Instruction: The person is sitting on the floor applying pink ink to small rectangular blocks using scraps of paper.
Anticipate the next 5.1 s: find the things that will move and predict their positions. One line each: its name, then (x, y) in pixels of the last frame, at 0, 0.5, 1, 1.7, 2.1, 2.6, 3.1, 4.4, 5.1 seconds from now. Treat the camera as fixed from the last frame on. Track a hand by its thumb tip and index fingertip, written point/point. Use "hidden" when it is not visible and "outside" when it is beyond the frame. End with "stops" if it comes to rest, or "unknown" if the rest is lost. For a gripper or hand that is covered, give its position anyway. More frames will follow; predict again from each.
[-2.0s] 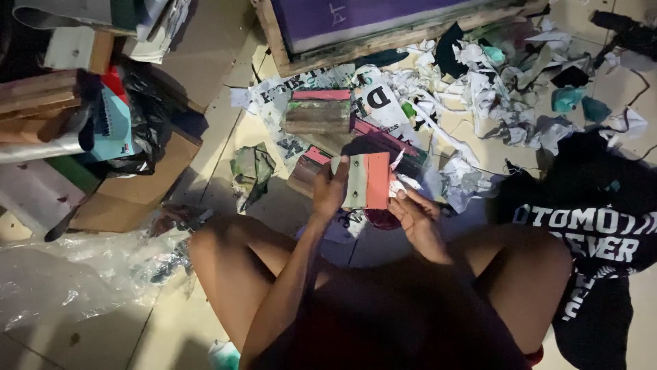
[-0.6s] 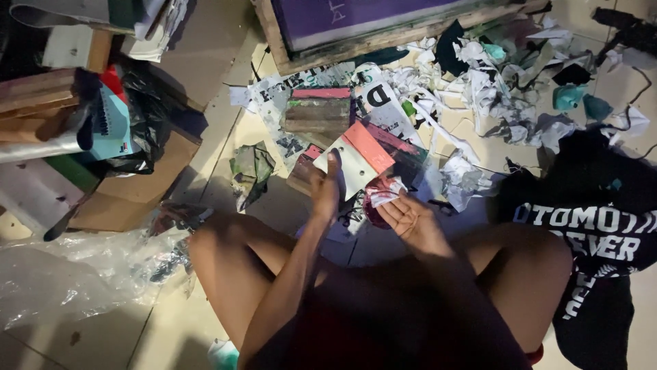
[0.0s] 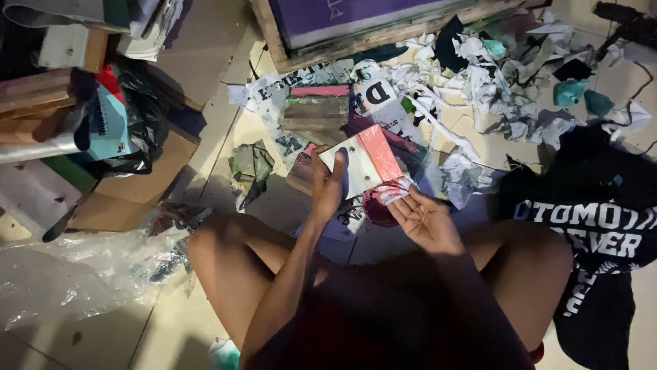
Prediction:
white-handled squeegee with pink blade: (361, 162) (356, 162) (354, 159) (364, 164) (360, 164) (355, 163) (352, 169) (372, 208) (368, 205)
white paper scrap stained with pink ink: (393, 190) (414, 176) (389, 190) (397, 192) (401, 192) (426, 174) (413, 175) (406, 181) (415, 183)
left hand: (336, 162)/(329, 158) (333, 152)/(309, 152) (330, 149)/(308, 163) (351, 145)/(320, 140) (339, 156)/(326, 146) (334, 146)/(314, 150) (339, 155)/(352, 173) (372, 176)/(370, 175) (373, 167)/(366, 177)
right hand: (409, 188)/(406, 187) (433, 179)/(428, 177) (408, 192)/(405, 189) (412, 191)/(410, 188) (418, 189)/(416, 186) (443, 179)/(437, 177) (431, 181)/(432, 188) (427, 195)/(416, 190) (438, 194)/(427, 191)

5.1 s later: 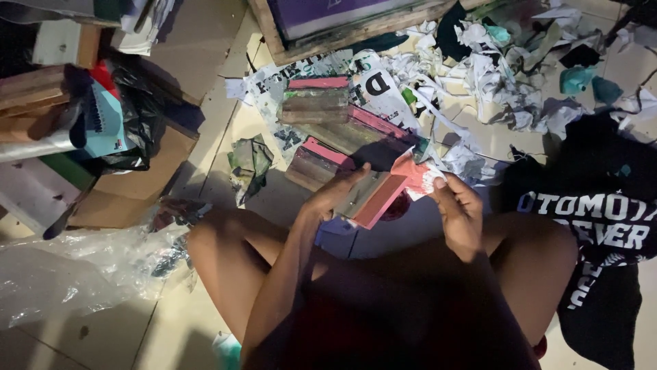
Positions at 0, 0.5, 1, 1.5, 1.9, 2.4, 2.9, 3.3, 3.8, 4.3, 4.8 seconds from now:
white-handled squeegee with pink blade: (370, 197) (373, 195) (371, 193) (360, 189) (357, 180) (358, 164) stops
white paper scrap stained with pink ink: (417, 175) (419, 172) (412, 168) (386, 185) (378, 184) (411, 179) (403, 183) (404, 180) (406, 176) (399, 187) (403, 180)
left hand: (374, 159)/(368, 170) (376, 163)/(371, 161) (366, 165)/(355, 175) (361, 163)/(361, 179) (348, 158)/(351, 185) (330, 146)/(334, 155) (353, 144)/(347, 159) (353, 141)/(341, 154) (340, 144)/(324, 153) (352, 152)/(335, 159) (355, 152)/(340, 152)
right hand: (440, 185)/(430, 182) (437, 183)/(424, 178) (425, 183)/(418, 171) (400, 202)/(396, 191) (394, 210)/(389, 198) (429, 182)/(425, 183) (416, 186)/(408, 184) (418, 186)/(415, 184) (423, 185)/(424, 184) (408, 189)/(406, 190) (419, 182)/(415, 177)

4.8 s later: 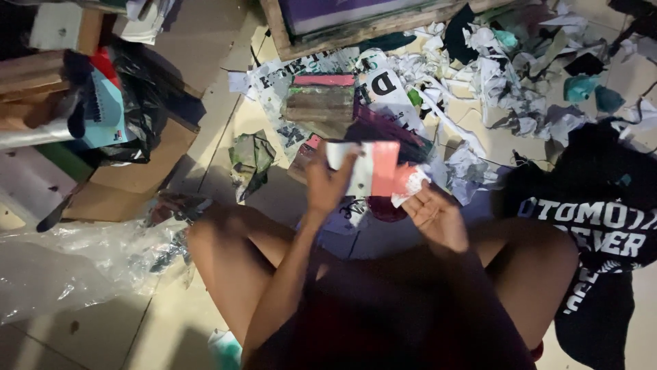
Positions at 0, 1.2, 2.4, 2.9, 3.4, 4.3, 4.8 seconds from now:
white-handled squeegee with pink blade: (364, 169) (335, 192) stops
white paper scrap stained with pink ink: (409, 182) (435, 168) (442, 166) stops
left hand: (362, 152)/(347, 152) (326, 172)/(335, 163) (327, 182)/(335, 169) (311, 172)/(313, 145) (333, 188)/(338, 168) (322, 185)/(336, 171) (324, 186)/(331, 159)
right hand: (424, 185)/(421, 179) (458, 171)/(456, 177) (464, 167)/(463, 175) (467, 170)/(467, 172) stops

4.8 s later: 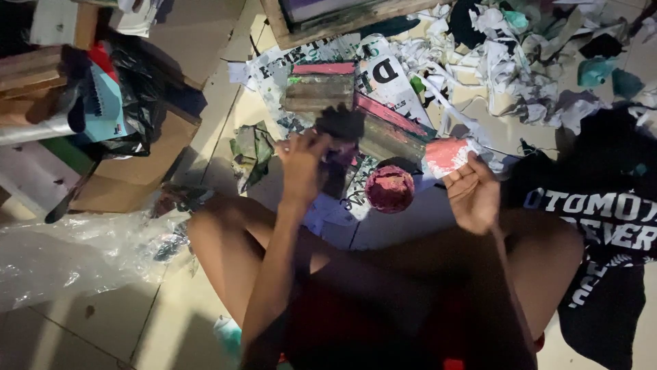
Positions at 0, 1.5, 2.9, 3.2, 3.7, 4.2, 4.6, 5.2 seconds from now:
white-handled squeegee with pink blade: (332, 183) (364, 173) (353, 161) (355, 162) (345, 155) (352, 161) (355, 165) (362, 174)
white paper scrap stained with pink ink: (449, 156) (408, 170) (402, 168) (399, 170) (412, 161) (393, 175) (395, 177) (408, 173)
left hand: (324, 174)/(330, 147) (354, 147)/(350, 138) (338, 137)/(337, 147) (342, 137)/(338, 145) (331, 134)/(322, 133) (334, 137)/(335, 142) (345, 134)/(339, 137) (350, 142)/(348, 142)
right hand: (470, 161)/(470, 162) (420, 172)/(418, 174) (417, 166)/(416, 165) (417, 167)/(416, 165) (433, 160)/(428, 156) (406, 172)/(406, 175) (408, 174)/(411, 182) (430, 170)/(425, 171)

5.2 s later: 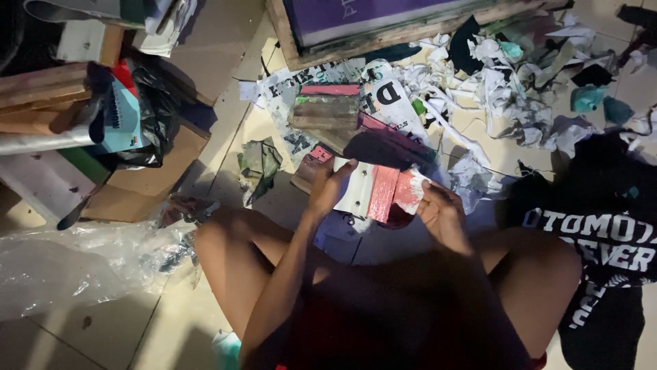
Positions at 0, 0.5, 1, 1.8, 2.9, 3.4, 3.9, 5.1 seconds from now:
white-handled squeegee with pink blade: (366, 190) (361, 181) (370, 182) (366, 190) (361, 174) (365, 181) (366, 184) (369, 188)
right hand: (431, 188)/(426, 189) (414, 191)/(418, 201) (427, 191)/(426, 192) (436, 195)/(431, 196) (410, 193)/(408, 190) (419, 187)/(419, 191) (430, 186)/(430, 183) (434, 182)/(430, 176)

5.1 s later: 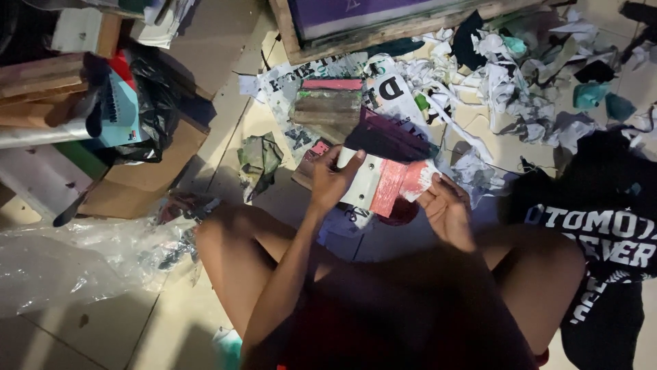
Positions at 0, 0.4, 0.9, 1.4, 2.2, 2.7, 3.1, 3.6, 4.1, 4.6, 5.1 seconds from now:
white-handled squeegee with pink blade: (372, 184) (374, 186) (372, 188) (372, 188) (366, 194) (358, 188) (350, 175) (337, 156) (368, 168) (380, 175) (383, 178)
white paper scrap stained with pink ink: (418, 179) (417, 182) (416, 180) (413, 178) (400, 177) (385, 178) (371, 184) (403, 191) (390, 195) (399, 194) (413, 188)
left hand: (367, 152)/(362, 154) (371, 158)/(366, 158) (369, 159)/(363, 157) (365, 160)/(361, 162) (359, 161)/(355, 174) (348, 161)/(345, 179) (333, 154)/(336, 166) (326, 141)/(318, 144) (361, 172)/(350, 167) (370, 182)/(358, 172) (375, 185)/(362, 174)
right hand: (437, 178)/(433, 172) (435, 182)/(432, 179) (435, 183)/(427, 178) (432, 183)/(424, 181) (418, 189)/(409, 180) (399, 201)/(386, 193) (387, 209)/(373, 199) (429, 192)/(427, 188) (404, 182)/(408, 199) (415, 185)/(411, 193) (434, 184)/(428, 180)

